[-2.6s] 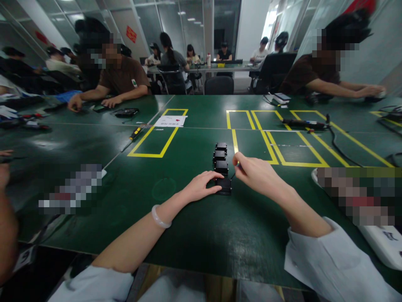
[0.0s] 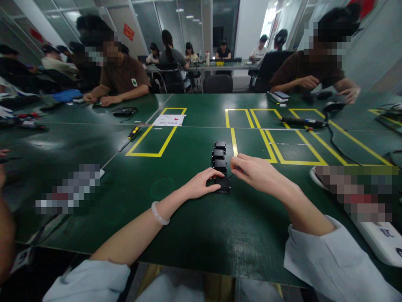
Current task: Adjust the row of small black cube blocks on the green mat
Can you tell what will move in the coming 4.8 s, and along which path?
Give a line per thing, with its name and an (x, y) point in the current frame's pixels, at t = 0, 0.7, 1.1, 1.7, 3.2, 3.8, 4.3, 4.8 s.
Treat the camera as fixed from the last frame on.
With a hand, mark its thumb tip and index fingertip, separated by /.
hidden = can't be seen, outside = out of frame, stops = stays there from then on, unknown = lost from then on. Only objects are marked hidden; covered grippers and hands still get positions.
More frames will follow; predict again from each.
small screwdriver: (234, 172) (236, 170) (236, 170) (226, 168) (217, 167) (220, 168) (218, 172) (219, 168)
right hand: (235, 170)/(236, 172) (234, 165)/(235, 167) (235, 164)/(236, 167) (221, 162)/(223, 164) (210, 158)/(216, 159) (216, 160)/(222, 161) (215, 166)/(218, 167) (218, 159)/(219, 159)

